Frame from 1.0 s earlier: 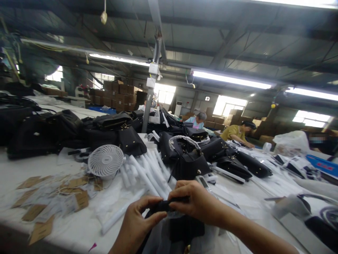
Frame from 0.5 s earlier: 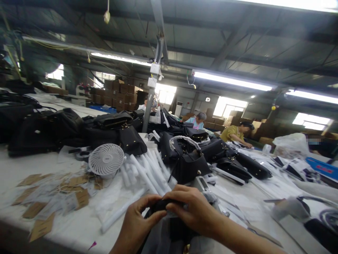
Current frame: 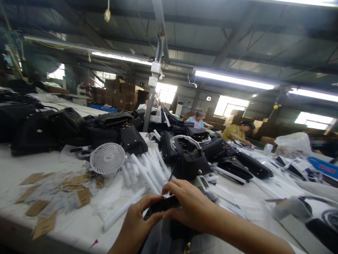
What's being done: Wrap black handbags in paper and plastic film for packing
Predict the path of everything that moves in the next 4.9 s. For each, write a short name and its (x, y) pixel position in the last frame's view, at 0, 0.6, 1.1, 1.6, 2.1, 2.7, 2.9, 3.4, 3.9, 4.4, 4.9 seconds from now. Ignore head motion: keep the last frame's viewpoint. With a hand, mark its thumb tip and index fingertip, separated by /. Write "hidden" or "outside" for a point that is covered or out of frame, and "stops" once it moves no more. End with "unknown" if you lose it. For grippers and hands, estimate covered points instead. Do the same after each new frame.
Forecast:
black handbag with buckle strap, partly wrapped: (180, 237) (182, 232) (178, 224) (178, 226) (179, 228) (180, 224) (180, 224) (178, 224) (178, 222) (177, 221) (171, 214)
left hand: (165, 212)/(165, 201) (131, 220)/(146, 209) unknown
right hand: (165, 218)/(162, 197) (168, 211)/(161, 199) (170, 192)/(166, 184) (164, 203)/(155, 197) (152, 218)/(156, 208) (153, 209)/(156, 213) (153, 211)/(156, 211) (152, 206)/(154, 207) (154, 207)/(154, 208) (153, 206)/(153, 205) (152, 204)/(152, 206)

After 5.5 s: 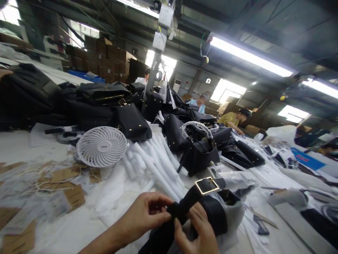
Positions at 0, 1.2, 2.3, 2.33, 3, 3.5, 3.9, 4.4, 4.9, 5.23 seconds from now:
black handbag with buckle strap, partly wrapped: (203, 222) (210, 231) (242, 253) outside outside outside outside outside outside outside
left hand: (173, 216)/(175, 207) (173, 210)/(172, 198) (281, 224)/(253, 192) (292, 224)/(257, 194) (261, 204)/(232, 188) (229, 193)/(217, 193) (228, 200)/(216, 195) (227, 201)/(220, 197) (229, 199)/(223, 188) (215, 193)/(209, 184)
right hand: (179, 220)/(174, 211) (182, 226)/(180, 209) (257, 204)/(259, 185) (258, 205)/(259, 185) (252, 207)/(241, 194) (232, 209)/(234, 188) (234, 185)/(223, 172) (236, 193)/(226, 179) (230, 197)/(220, 185) (228, 199)/(213, 189)

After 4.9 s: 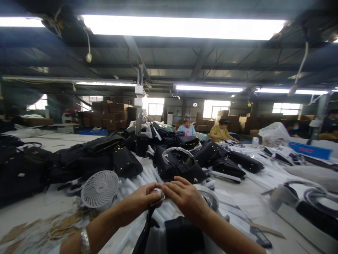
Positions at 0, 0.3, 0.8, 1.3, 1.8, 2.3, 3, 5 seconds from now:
black handbag with buckle strap, partly wrapped: (182, 236) (178, 236) (172, 239) (178, 237) (180, 236) (185, 237) outside hidden
coiled strap in clear plastic: (208, 184) (208, 184) (208, 184) (208, 184) (208, 184) (208, 184) (208, 184) (214, 170)
left hand: (163, 194)/(166, 190) (154, 192)/(159, 190) (148, 190)/(158, 188) (153, 202)/(156, 212) (153, 198)/(160, 201) (164, 192)/(161, 201) (166, 201)/(164, 208) unknown
right hand: (168, 194)/(160, 187) (161, 193)/(155, 190) (160, 208)/(151, 189) (158, 207)/(155, 199) (165, 198)/(160, 189) (197, 186)/(191, 182) (202, 179)/(191, 186) (214, 167)/(216, 167)

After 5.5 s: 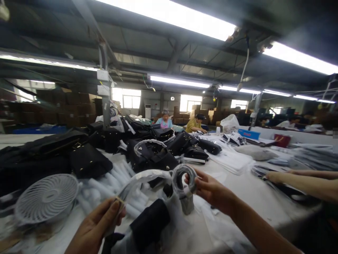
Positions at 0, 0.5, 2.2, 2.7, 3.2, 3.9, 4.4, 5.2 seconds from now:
black handbag with buckle strap, partly wrapped: (148, 227) outside (153, 252) (155, 241) (157, 231) outside outside outside
coiled strap in clear plastic: (184, 181) (138, 216) (136, 213) (137, 207) (137, 201) (144, 211) (155, 217) (163, 217)
brown paper strip: (220, 195) (220, 195) (220, 195) (220, 195) (217, 196) (148, 223) (143, 205) (142, 208)
left hand: (122, 203)/(123, 203) (132, 225)/(131, 208) (136, 207)/(136, 197) unknown
right hand: (195, 178)/(186, 168) (140, 215)/(148, 192) (172, 226)/(164, 211) (216, 191)/(217, 188) (223, 199)/(224, 199) (148, 224)/(147, 235) (151, 235)/(142, 218) (160, 225)/(145, 218)

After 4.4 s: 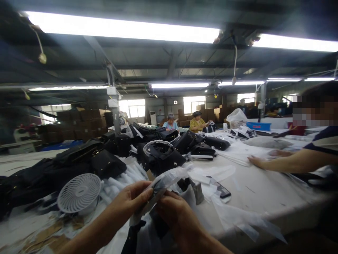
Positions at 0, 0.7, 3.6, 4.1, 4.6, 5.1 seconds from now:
black handbag with buckle strap, partly wrapped: (158, 226) (163, 218) (179, 225) (177, 230) (182, 225) (177, 224)
coiled strap in clear plastic: (161, 186) (168, 187) (180, 198) (181, 198) (182, 193) (178, 190)
brown paper strip: (151, 178) (150, 180) (166, 200) (165, 205) hidden hidden
left hand: (155, 190)/(159, 188) (158, 191)/(160, 190) (170, 205)/(175, 201) (168, 208)/(174, 202) (162, 222)/(169, 198) (162, 217)/(166, 191)
right hand: (159, 197)/(152, 189) (165, 189)/(155, 190) (167, 208)/(169, 197) (167, 208)/(171, 195) (169, 207)/(170, 193) (169, 203)/(167, 198)

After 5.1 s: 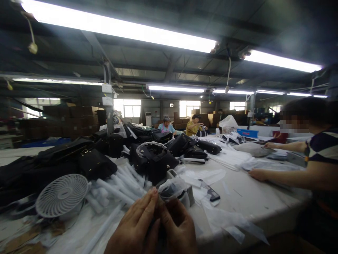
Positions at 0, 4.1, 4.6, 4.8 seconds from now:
black handbag with buckle strap, partly wrapped: (166, 226) (163, 203) (163, 206) (163, 208)
coiled strap in clear plastic: (169, 191) (160, 186) stops
right hand: (159, 205)/(158, 200) (158, 198)/(157, 196) (154, 196)/(157, 190) (156, 198)/(157, 191)

